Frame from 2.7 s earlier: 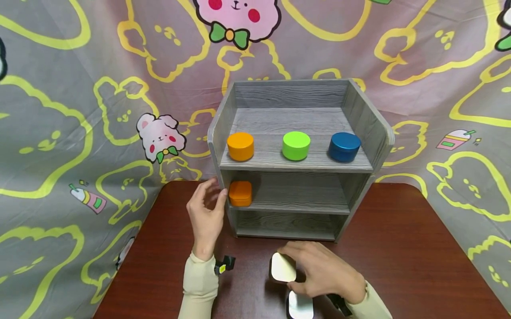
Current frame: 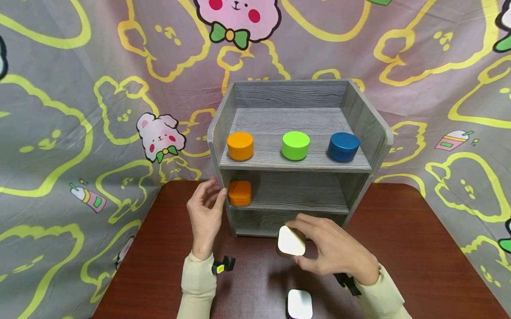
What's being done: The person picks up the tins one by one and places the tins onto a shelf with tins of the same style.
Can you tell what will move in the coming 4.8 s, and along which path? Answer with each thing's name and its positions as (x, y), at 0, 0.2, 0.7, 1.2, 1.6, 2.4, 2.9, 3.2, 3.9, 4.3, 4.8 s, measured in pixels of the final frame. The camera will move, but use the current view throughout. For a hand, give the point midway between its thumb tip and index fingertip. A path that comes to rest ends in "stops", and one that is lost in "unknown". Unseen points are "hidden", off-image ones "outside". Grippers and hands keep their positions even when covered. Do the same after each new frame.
gold square tin: (291, 242) (291, 239) (291, 229) (291, 221) (291, 216) (288, 203) (286, 200) (286, 199) (286, 197) (284, 195) (282, 193)
right hand: (291, 245) (290, 242) (290, 233) (291, 223) (290, 217) (288, 203) (287, 199) (287, 197) (287, 195) stops

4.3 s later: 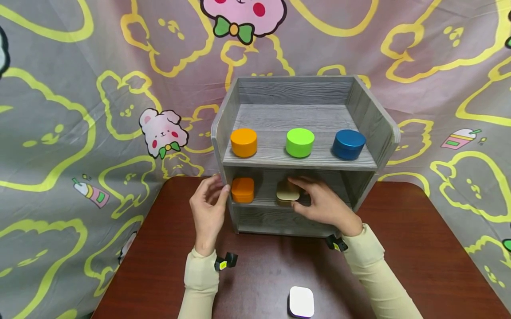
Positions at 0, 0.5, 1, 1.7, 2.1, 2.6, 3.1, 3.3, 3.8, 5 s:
right hand: (290, 192) (288, 190) (289, 191) (302, 198) (304, 212) (299, 227) (294, 238) (294, 246) (293, 268) (301, 305)

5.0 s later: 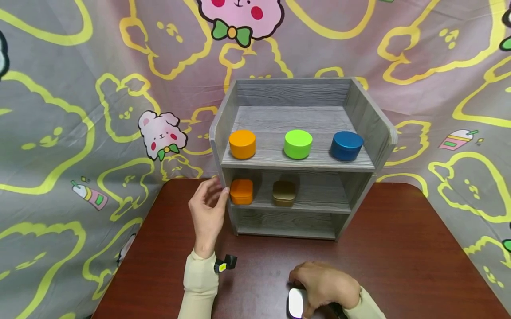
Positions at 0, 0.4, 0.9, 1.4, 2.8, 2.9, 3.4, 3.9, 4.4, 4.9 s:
silver square tin: (300, 304) (300, 304) (300, 297) (291, 287) (290, 273) (290, 271) (299, 263) (307, 253) (313, 243) (320, 232)
right hand: (301, 306) (301, 310) (299, 303) (290, 292) (285, 273) (286, 272) (294, 263) (302, 254) (309, 242) (316, 232)

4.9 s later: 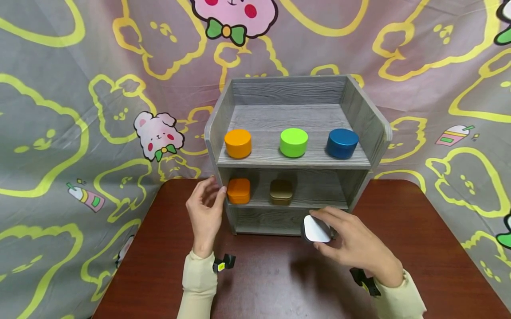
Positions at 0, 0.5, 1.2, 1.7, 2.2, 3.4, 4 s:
silver square tin: (316, 230) (322, 222) (326, 208) (327, 199) (326, 195) stops
right hand: (313, 230) (318, 222) (322, 209) (324, 200) (325, 195) (326, 192) (330, 196)

